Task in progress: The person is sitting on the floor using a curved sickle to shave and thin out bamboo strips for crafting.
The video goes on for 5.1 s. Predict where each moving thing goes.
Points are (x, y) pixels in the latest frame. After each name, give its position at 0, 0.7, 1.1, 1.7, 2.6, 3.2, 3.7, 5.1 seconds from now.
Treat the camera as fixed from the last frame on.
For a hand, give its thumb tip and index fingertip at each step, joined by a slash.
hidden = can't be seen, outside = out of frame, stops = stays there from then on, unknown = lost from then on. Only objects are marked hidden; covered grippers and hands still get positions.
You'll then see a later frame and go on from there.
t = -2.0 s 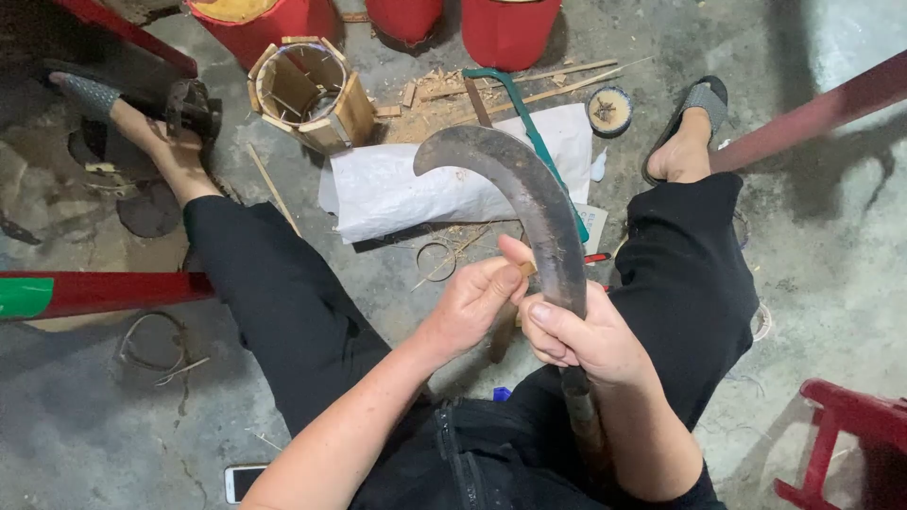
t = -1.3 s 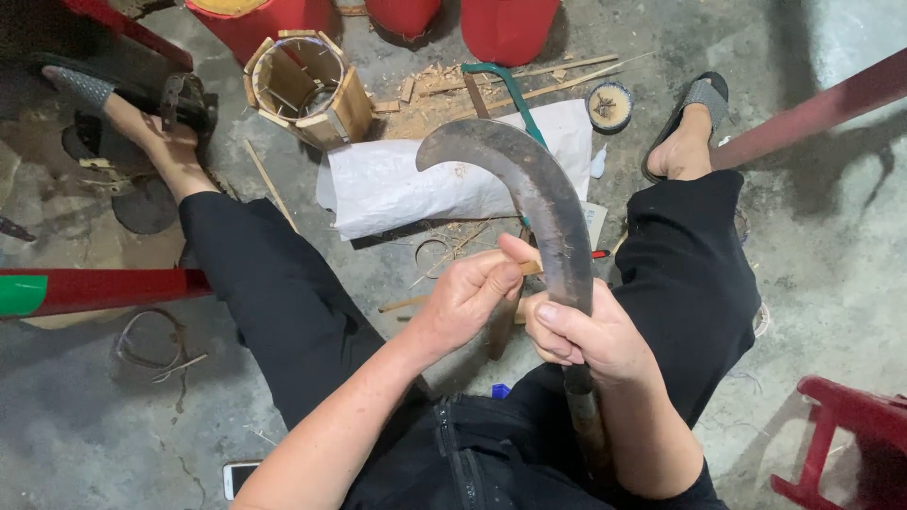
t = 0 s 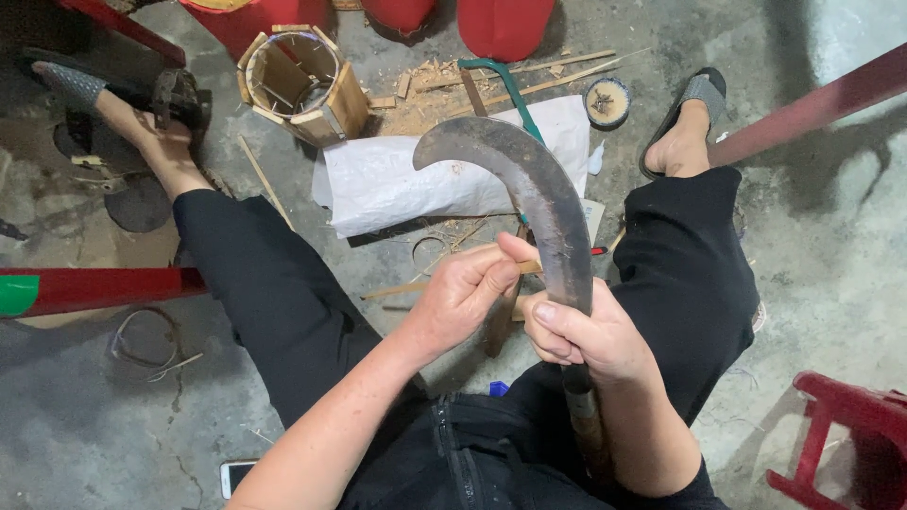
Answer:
curved sickle with wooden handle: (568, 276) (569, 277) (569, 275) (568, 275) (570, 278) (570, 276) (569, 280) (546, 260)
thin bamboo strip: (453, 280) (451, 279) (452, 283) (448, 290) (430, 272) (415, 258) (393, 233) (370, 300)
left hand: (516, 262)/(503, 306) (519, 263)/(503, 304) (520, 264)/(524, 298) (519, 263)/(496, 311) (529, 281)/(523, 290) (526, 283)/(504, 282) (530, 288)/(489, 278) (437, 268)/(428, 297)
right hand: (538, 311)/(505, 241) (540, 314)/(507, 244) (539, 311)/(506, 258) (537, 311)/(511, 270) (538, 309)/(499, 290) (536, 317)/(504, 253) (536, 314)/(500, 272) (517, 274)/(492, 221)

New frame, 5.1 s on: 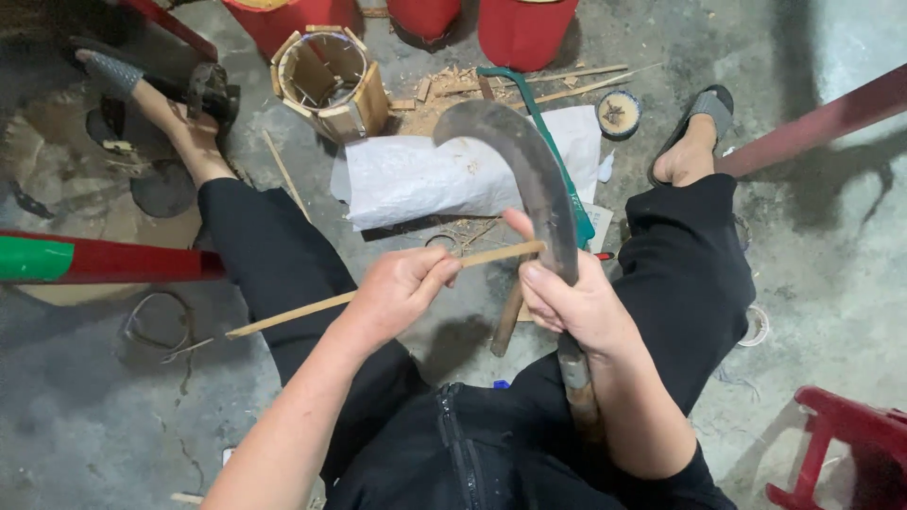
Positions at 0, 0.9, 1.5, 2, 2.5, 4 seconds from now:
curved sickle with wooden handle: (558, 255) (524, 258) (536, 263) (465, 265) (423, 300) (437, 285)
thin bamboo strip: (385, 288) (372, 304) (449, 249) (433, 249) (393, 307) (366, 306)
left hand: (451, 259)/(441, 288) (433, 264)/(428, 295) (466, 252)/(447, 221) (451, 253)/(441, 268) (394, 290)/(394, 315) (371, 295)/(371, 320)
right hand: (530, 267)/(508, 216) (496, 266)/(464, 231) (511, 264)/(483, 231) (456, 270)/(438, 227) (407, 309)/(393, 314) (425, 296)/(421, 298)

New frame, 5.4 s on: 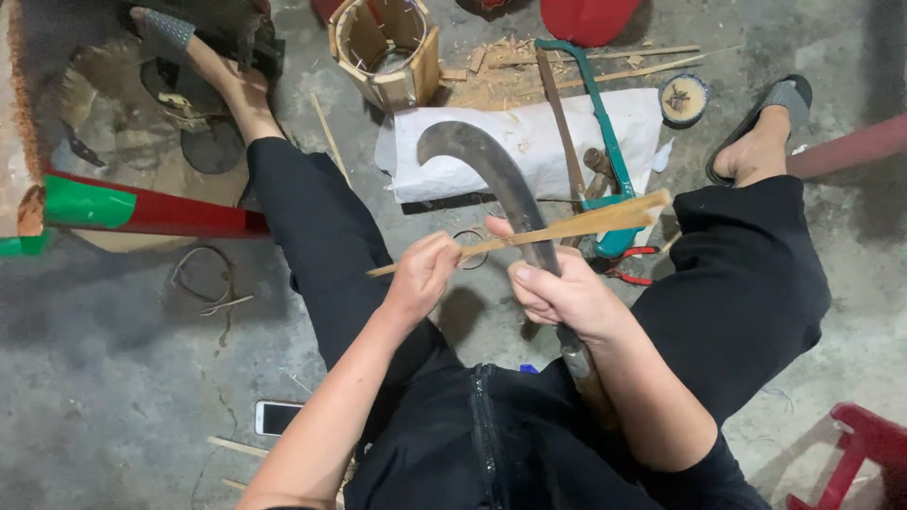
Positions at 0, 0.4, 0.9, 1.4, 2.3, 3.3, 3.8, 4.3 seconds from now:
curved sickle with wooden handle: (541, 252) (507, 245) (500, 239) (491, 235) (548, 232) (531, 240) (539, 237) (548, 234)
thin bamboo strip: (517, 239) (495, 228) (492, 227) (484, 223) (598, 191) (598, 142) stops
left hand: (454, 243)/(458, 269) (484, 248)/(484, 248) (475, 234)/(480, 231) (473, 231)/(478, 228) (454, 238)/(456, 265) (478, 235)/(480, 264) (476, 242)/(484, 255) (467, 244)/(469, 271)
right hand: (519, 268)/(489, 233) (493, 251)/(495, 267) (488, 244)/(483, 252) (478, 241)/(482, 254) (526, 240)/(502, 201) (515, 242)/(495, 212) (521, 239)/(501, 206) (530, 233)/(511, 197)

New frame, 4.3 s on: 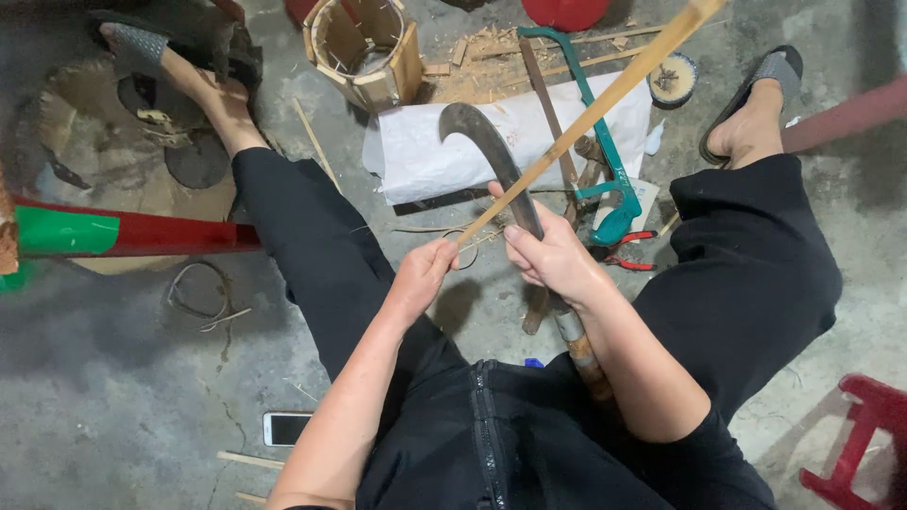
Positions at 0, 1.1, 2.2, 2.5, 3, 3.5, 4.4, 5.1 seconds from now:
curved sickle with wooden handle: (530, 227) (485, 240) (497, 236) (487, 237) (490, 262) (532, 299) stops
thin bamboo strip: (581, 127) (457, 168) (469, 130) (461, 134) (378, 100) (327, 124) (367, 148) (637, 85)
thin bamboo strip: hidden hidden (404, 162) (396, 155) (351, 117) (278, 138) (333, 174) (375, 276)
left hand: (452, 242)/(456, 269) (473, 209)/(445, 232) (455, 179)/(445, 213) (475, 178)/(487, 165) (326, 14)/(368, 5) (266, 89)/(258, 51) (359, 148)/(345, 101) (351, 239)/(339, 210)
right hand: (511, 227)/(489, 193) (487, 251)/(469, 237) (487, 240)/(481, 211) (479, 242)/(476, 216) (484, 263)/(477, 236) (493, 241)/(504, 209) (589, 246)/(567, 230) (650, 255)/(650, 196)

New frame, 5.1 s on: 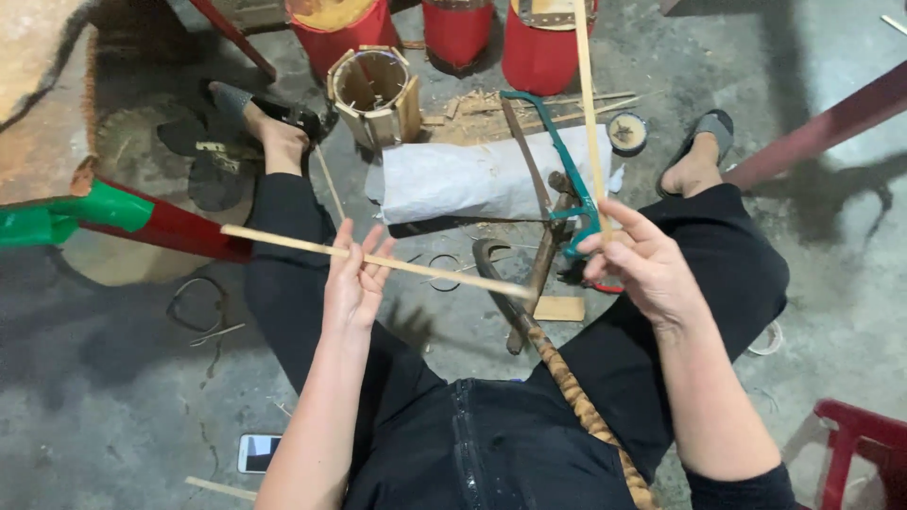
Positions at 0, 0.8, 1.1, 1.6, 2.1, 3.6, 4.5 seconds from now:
curved sickle with wooden handle: (533, 331) (533, 331) (533, 331) (533, 331) (500, 317) (567, 204) (461, 282)
thin bamboo strip: (590, 113) (505, 100) (464, 165) (377, 215) (310, 288) (415, 187) (463, 200)
thin bamboo strip: (377, 261) (374, 209) (350, 200) stops
left hand: (355, 243)/(346, 221) (362, 200)/(343, 189) (348, 182)/(318, 156) (486, 196)/(494, 169) (382, 224)/(390, 219) (503, 171)/(503, 131) (414, 232)/(423, 260)
right hand: (611, 247)/(607, 201) (514, 242)/(505, 216) (527, 206)/(517, 201) (524, 191)/(518, 187) (480, 299)/(483, 267) (582, 182)/(545, 132) (458, 281)/(461, 206)

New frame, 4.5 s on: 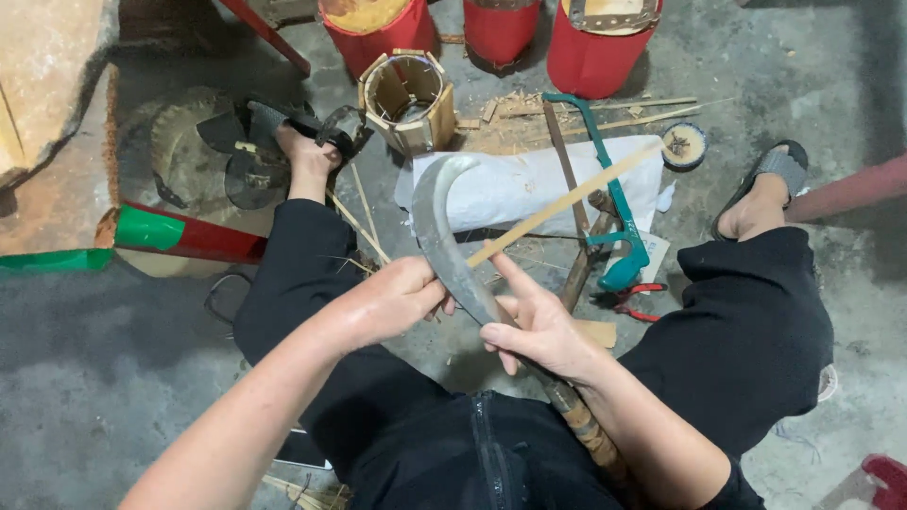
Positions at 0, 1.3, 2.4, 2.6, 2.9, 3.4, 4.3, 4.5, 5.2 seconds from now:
curved sickle with wooden handle: (490, 317) (480, 337) (481, 335) (492, 329) (555, 296) (516, 296) (533, 291) (524, 293) (511, 301)
thin bamboo strip: (496, 246) (544, 262) (450, 294) (430, 304) (390, 309) (393, 326) (354, 249) (308, 240) (440, 231)
left hand: (441, 280)/(449, 310) (443, 304)/(440, 327) (428, 307)/(440, 327) (417, 310)/(435, 331) (387, 309)/(403, 327) (389, 327)/(405, 347) (359, 248)/(352, 244) (306, 247)/(297, 246) (405, 273)/(391, 278)
right hand: (486, 334)/(493, 248) (471, 353)/(468, 263) (471, 346)/(465, 262) (482, 336)/(475, 260) (551, 293)/(550, 219) (519, 296)/(512, 237) (525, 293)/(501, 230) (518, 294)/(493, 248) (504, 310)/(490, 262)

